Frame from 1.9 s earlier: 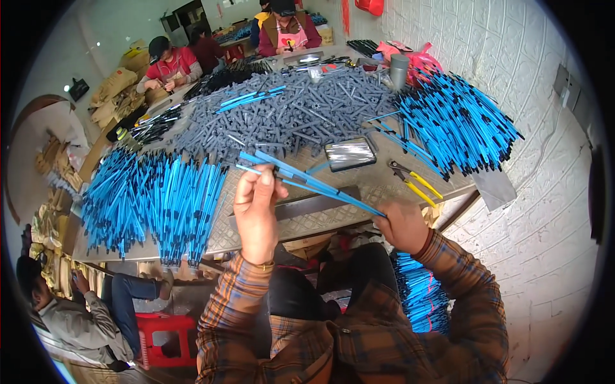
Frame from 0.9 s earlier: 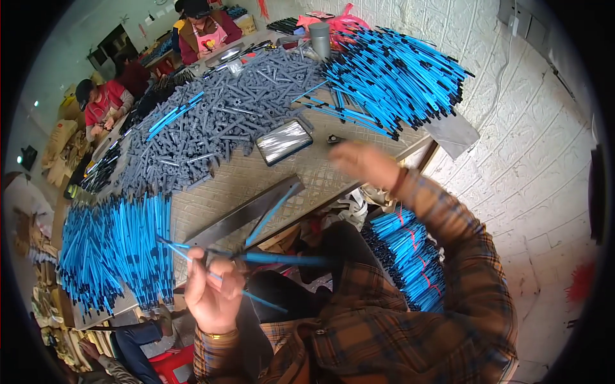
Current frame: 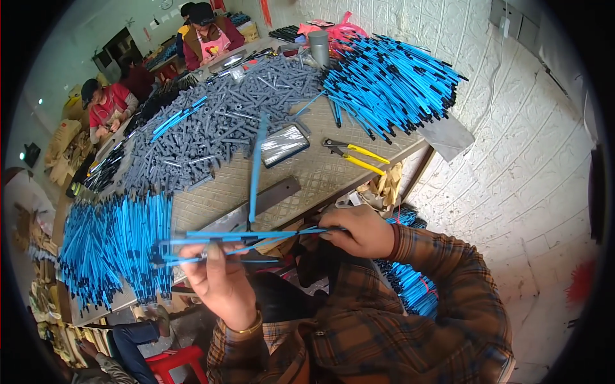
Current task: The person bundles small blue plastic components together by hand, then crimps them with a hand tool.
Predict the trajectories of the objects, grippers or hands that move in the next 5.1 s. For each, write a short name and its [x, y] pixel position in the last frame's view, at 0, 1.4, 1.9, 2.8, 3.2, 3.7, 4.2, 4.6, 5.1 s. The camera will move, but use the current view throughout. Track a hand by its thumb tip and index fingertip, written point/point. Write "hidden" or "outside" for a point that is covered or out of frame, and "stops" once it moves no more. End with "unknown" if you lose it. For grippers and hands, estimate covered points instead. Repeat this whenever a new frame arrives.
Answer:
bundle of blue ribs with black joints: [235, 242] [230, 242] [221, 251] [223, 264] [224, 271] [229, 284] [232, 288] [221, 269] [218, 257]
left hand: [216, 253]/[203, 242] [204, 249]/[204, 243] [201, 254]/[198, 250] [190, 261]/[186, 255] [194, 275]/[201, 269] [234, 297]/[244, 293] [238, 300]/[247, 278] [218, 263]/[215, 247] [200, 249]/[199, 244]
right hand: [328, 238]/[325, 227] [319, 240]/[312, 229] [307, 255]/[300, 242] [300, 284]/[296, 281] [334, 203]/[328, 194] [366, 125]/[369, 119] [356, 118]/[361, 110] [316, 163]/[315, 149] [314, 260]/[311, 253]

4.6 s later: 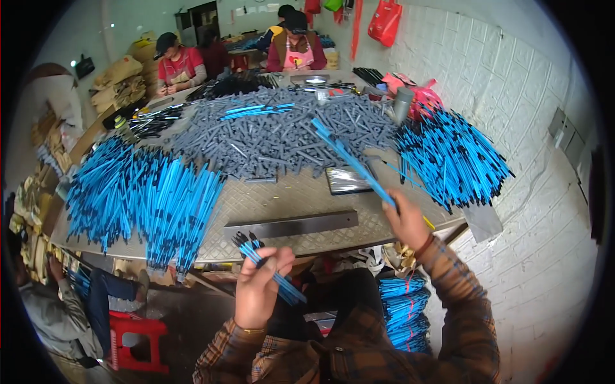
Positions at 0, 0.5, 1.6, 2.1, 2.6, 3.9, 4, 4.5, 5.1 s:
bundle of blue ribs with black joints: [269, 269] [270, 257] [269, 284] [285, 286] [295, 286] [278, 273] [273, 279] [267, 289] [285, 300]
left hand: [269, 263]/[271, 247] [262, 243]/[262, 238] [262, 289]/[266, 282] [284, 295]/[298, 290] [297, 293]/[310, 284] [264, 271]/[269, 251] [267, 279]/[269, 262] [259, 290]/[258, 276] [284, 300]/[276, 293]
right hand: [384, 208]/[387, 195] [351, 291]/[353, 283] [472, 184]/[476, 180] [496, 194]/[505, 194] [481, 168]/[494, 163] [363, 293]/[360, 299] [350, 294]/[349, 301] [344, 300]/[342, 302] [340, 315]/[340, 318]

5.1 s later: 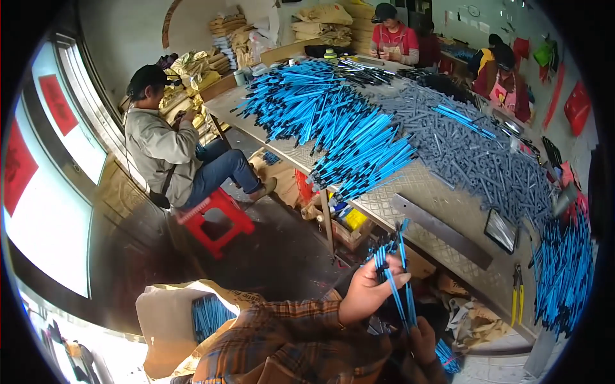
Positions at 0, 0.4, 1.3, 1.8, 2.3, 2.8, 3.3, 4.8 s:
bundle of blue ribs with black joints: [394, 278] [396, 279] [405, 308] [387, 305] [388, 303] [389, 300] [388, 293] [424, 253]
left hand: [402, 275]/[401, 266] [399, 272]/[399, 261] [388, 316]/[394, 319] [386, 313]/[395, 317] [391, 311]/[399, 316] [391, 306]/[401, 305] [392, 300]/[403, 295] [439, 242]/[436, 236]
right hand: [412, 326]/[409, 327] [410, 328]/[417, 315] [576, 275]/[578, 277] [575, 262]/[578, 267] [579, 250]/[583, 253] [585, 239]/[587, 237] unknown

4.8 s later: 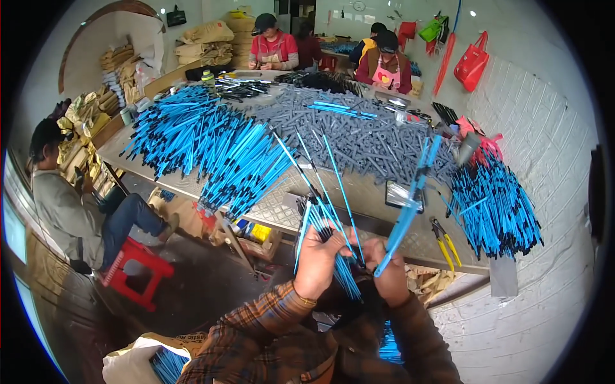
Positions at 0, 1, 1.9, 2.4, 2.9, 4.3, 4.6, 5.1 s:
bundle of blue ribs with black joints: [332, 245] [306, 228] [292, 246] [306, 254] [308, 255] [312, 257] [306, 263] [296, 292]
left hand: [342, 231]/[337, 226] [306, 209]/[295, 205] [288, 231]/[293, 218] [312, 241]/[314, 239] [308, 239]/[310, 234] [316, 261]/[319, 256] [308, 278]/[321, 270] [294, 292]/[300, 300]
right hand: [376, 247]/[371, 252] [375, 280]/[375, 273] [380, 269]/[372, 262] [343, 305]/[330, 303] [343, 300]/[330, 299] [352, 311]/[350, 297] [367, 295]/[361, 280] [329, 313]/[327, 252]

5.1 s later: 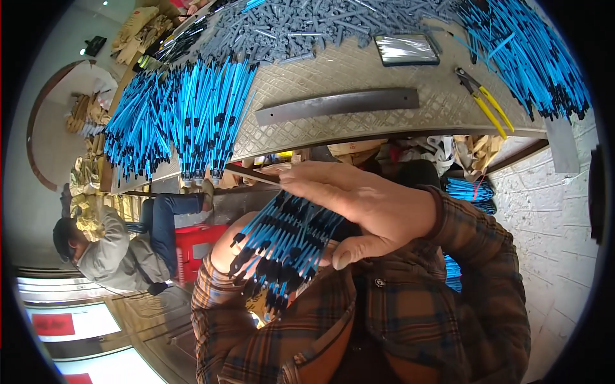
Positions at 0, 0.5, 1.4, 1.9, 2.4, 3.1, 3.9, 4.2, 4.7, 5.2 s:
bundle of blue ribs with black joints: [286, 242] [299, 239] [306, 243] [276, 249] [277, 258] [333, 137] [323, 128] stops
left hand: [293, 235]/[311, 234] [308, 271]/[323, 252] [284, 270]/[300, 252] [253, 241]/[264, 270] [327, 262]/[348, 261] [344, 160]/[355, 148] [343, 141]/[350, 127] [340, 135]/[346, 121] [336, 137]/[341, 125] [337, 140]/[343, 128]
right hand: [330, 262]/[289, 184] [320, 245]/[280, 197] [363, 205]/[316, 154] [351, 247]/[325, 179] [348, 254]/[309, 203] [410, 48]/[409, 41] [406, 39]/[406, 37] [358, 109]/[347, 101] [359, 104]/[355, 99] [355, 105]/[355, 99]

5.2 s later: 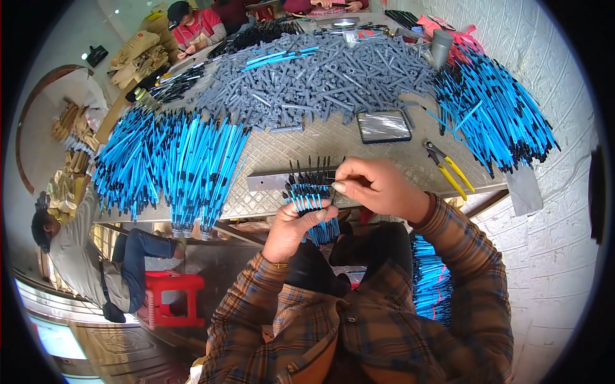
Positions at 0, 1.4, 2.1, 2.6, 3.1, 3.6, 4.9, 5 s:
thin metal wire: [325, 185] [311, 185] [310, 189] [309, 197] [310, 198] [305, 201] stops
left hand: [322, 213]/[327, 203] [309, 209]/[318, 197] [312, 213]/[321, 199] [319, 216]/[326, 202] [318, 220]/[328, 208] [325, 223]/[334, 211] [320, 216]/[332, 212] [320, 216]/[332, 212]
right hand: [341, 188]/[341, 182] [332, 190]/[315, 179] [334, 196]/[315, 182] [330, 198]/[313, 192] [331, 198]/[315, 191] [322, 205]/[321, 196] [353, 195]/[342, 182] [352, 195]/[341, 183]

